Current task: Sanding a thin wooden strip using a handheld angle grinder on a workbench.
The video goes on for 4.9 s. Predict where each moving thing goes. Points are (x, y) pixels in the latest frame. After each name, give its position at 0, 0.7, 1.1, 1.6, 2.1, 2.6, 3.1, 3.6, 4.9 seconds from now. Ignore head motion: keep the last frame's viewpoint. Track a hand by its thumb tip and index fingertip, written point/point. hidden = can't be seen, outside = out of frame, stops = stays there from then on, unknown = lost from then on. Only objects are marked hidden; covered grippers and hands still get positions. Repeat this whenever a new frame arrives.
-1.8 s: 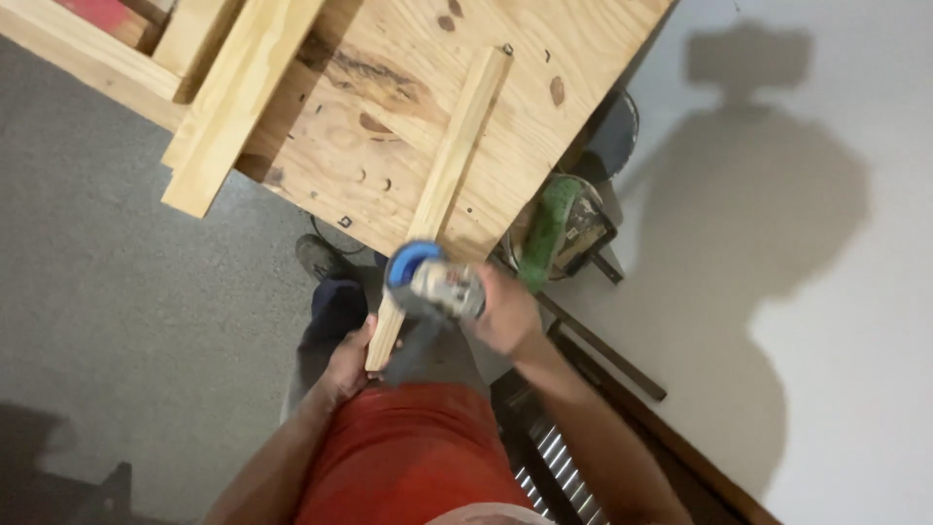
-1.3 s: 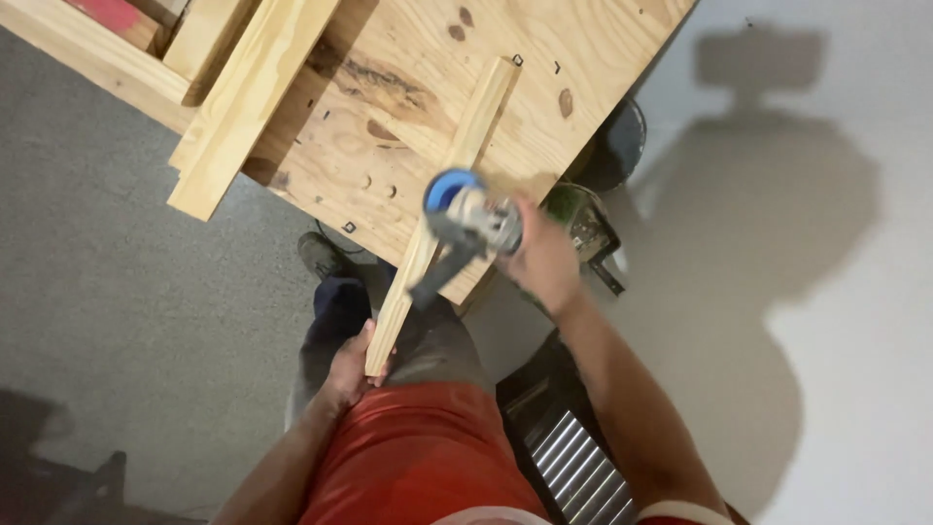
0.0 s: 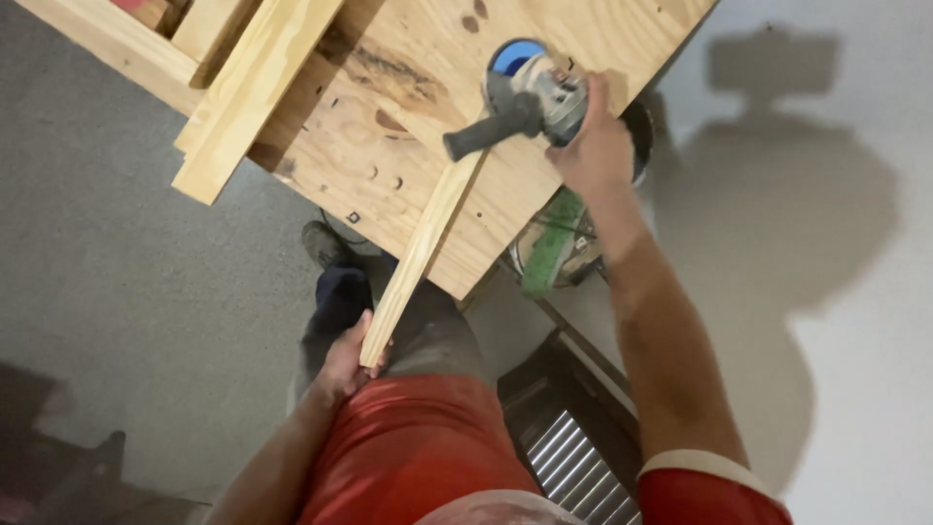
angle grinder with blue disc: (548, 99) (477, 232) (603, 202) (592, 227) (463, 303) (648, 186) (495, 269) (602, 217) (440, 317)
thin wooden strip: (440, 213) (448, 220) (461, 219) (472, 221) (470, 210) (462, 228) (470, 224) (446, 243) (455, 242)
left hand: (366, 312)/(391, 344) (364, 319)/(383, 355) (388, 347)/(370, 332) (365, 312)/(358, 302) (356, 314)/(355, 305) (354, 321)/(340, 313) (363, 328)/(343, 319) (340, 331)/(312, 325) (344, 336)/(320, 324)
right hand: (540, 163)/(581, 92) (471, 265)/(495, 219) (562, 232)/(640, 206) (568, 260)/(619, 233) (478, 305)/(505, 282) (614, 228)/(674, 194) (500, 301)/(538, 260) (585, 260)/(636, 213) (469, 327)/(471, 302)

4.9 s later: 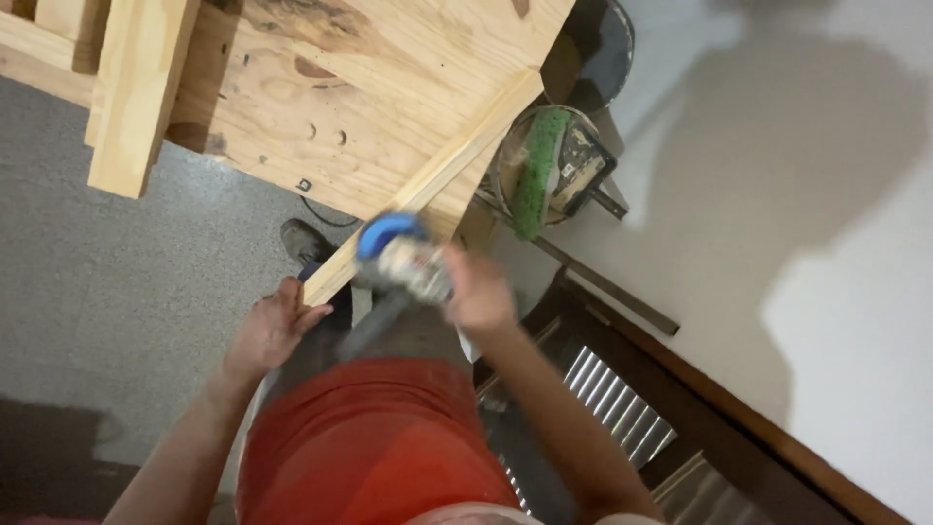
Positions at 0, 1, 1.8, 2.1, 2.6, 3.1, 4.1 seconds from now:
angle grinder with blue disc: (413, 268) (554, 160) (579, 143) (445, 251) (600, 150) (516, 188) (382, 290)
thin wooden strip: (421, 190) (418, 194) (413, 191) (421, 200) (421, 201) (406, 204) (405, 207)
left hand: (326, 309)/(301, 302) (297, 294)/(279, 287) (286, 292)/(272, 279) (289, 292)/(281, 288) (311, 302)/(277, 284) (293, 315)/(271, 301) (295, 315)/(270, 293)
right hand: (446, 273)/(442, 245) (532, 211)/(567, 159) (570, 194)/(614, 139) (470, 266)/(478, 223) (575, 211)/(626, 162) (520, 229)/(547, 179) (434, 314)/(422, 260)

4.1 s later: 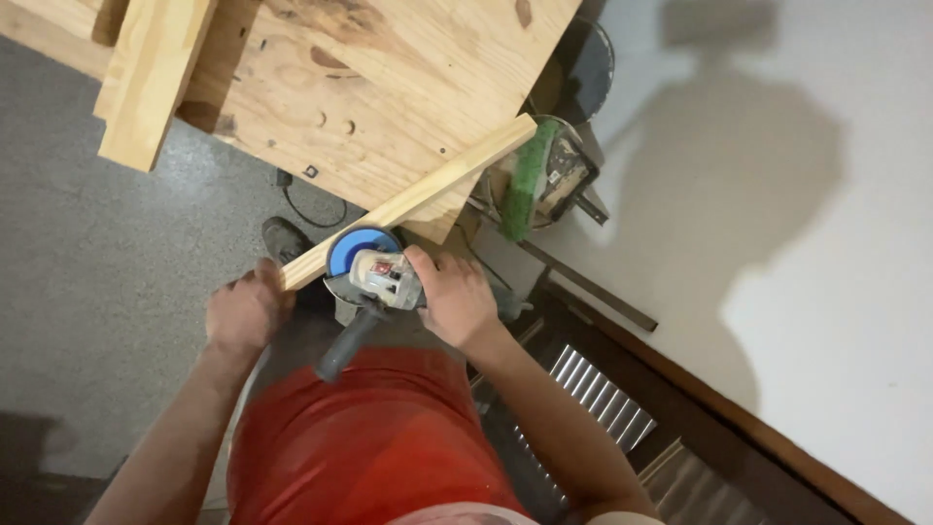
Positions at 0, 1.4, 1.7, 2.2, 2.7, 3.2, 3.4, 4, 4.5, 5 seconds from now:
angle grinder with blue disc: (386, 279) (468, 291) (566, 285) (635, 252) (516, 195) (454, 175) (521, 68) (511, 88) (431, 202) (524, 38)
thin wooden strip: (407, 203) (381, 133) (411, 129) (417, 96) (405, 132) (389, 148) (387, 155) (394, 150) (399, 147) (396, 156)
left hand: (293, 304)/(268, 282) (301, 279)/(273, 256) (393, 242)/(369, 189) (390, 65)/(392, 50) (351, 260)/(321, 232) (330, 282)/(308, 274) (326, 282)/(308, 277) (328, 283)/(310, 280) (337, 286)/(327, 280) (342, 289)/(330, 283)
right hand: (436, 304)/(427, 251) (454, 339)/(486, 284) (537, 316)/(583, 291) (606, 268)/(648, 258) (516, 231)/(551, 183) (479, 204)/(478, 150) (519, 123)/(545, 62) (520, 135)/(531, 79) (466, 213)/(462, 158) (524, 95)/(556, 23)

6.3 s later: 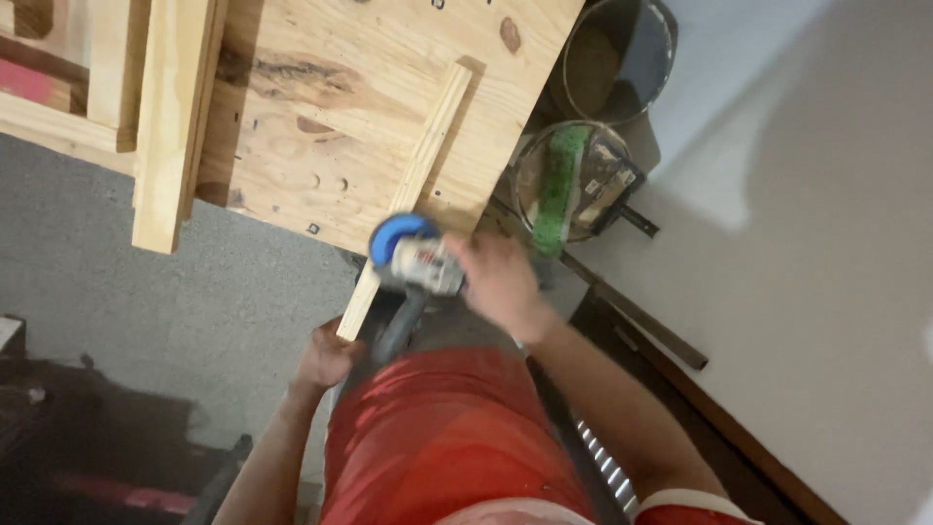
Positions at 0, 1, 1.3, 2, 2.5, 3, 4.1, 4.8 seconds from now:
angle grinder with blue disc: (426, 264) (473, 142) (433, 212) (450, 148) (436, 185) (385, 323) (432, 185) (396, 270)
thin wooden strip: (405, 198) (398, 209) (399, 205) (393, 220) (396, 218) (393, 212) stops
left hand: (357, 347)/(354, 339) (358, 355)/(360, 355) (358, 361)/(359, 359) (367, 348)/(366, 350) (364, 345)/(366, 344) (357, 346)/(354, 343) (346, 357)/(348, 355) (350, 364)/(352, 353)
right hand: (466, 290)/(447, 244) (475, 196)/(499, 133) (450, 243)/(465, 195) (466, 204)/(486, 137) (458, 237)/(461, 183) (437, 319)/(416, 280) (447, 237)/(452, 184) (426, 305)/(413, 251)

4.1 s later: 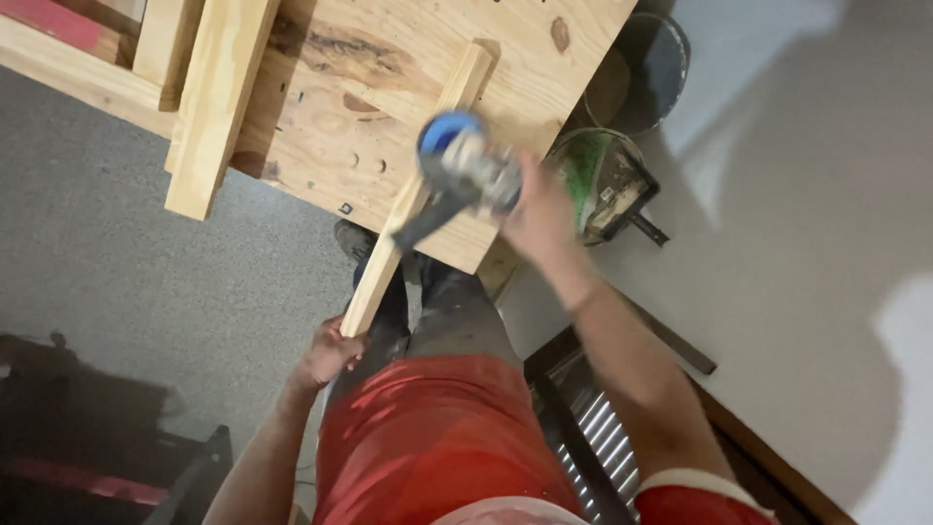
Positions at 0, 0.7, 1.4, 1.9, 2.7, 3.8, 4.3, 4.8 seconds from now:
angle grinder with blue disc: (478, 168) (432, 252) (462, 175) (492, 124) (458, 174) (434, 219) (472, 104) (429, 178)
thin wooden strip: (415, 191) (419, 191) (407, 209) (405, 208) (396, 208) (399, 212) stops
left hand: (366, 340)/(368, 339) (369, 348)/(370, 337) (374, 354)/(370, 347) (370, 342)/(368, 333) (351, 328)/(358, 341) (354, 333)/(375, 347) (353, 336)/(375, 354) (354, 334)/(381, 355)
right hand: (488, 221)/(499, 168) (459, 289)/(452, 233) (479, 220)/(497, 158) (495, 191)/(523, 118) (468, 222)/(483, 166) (456, 241)/(472, 187) (482, 167)/(504, 91) (446, 225)/(455, 167)

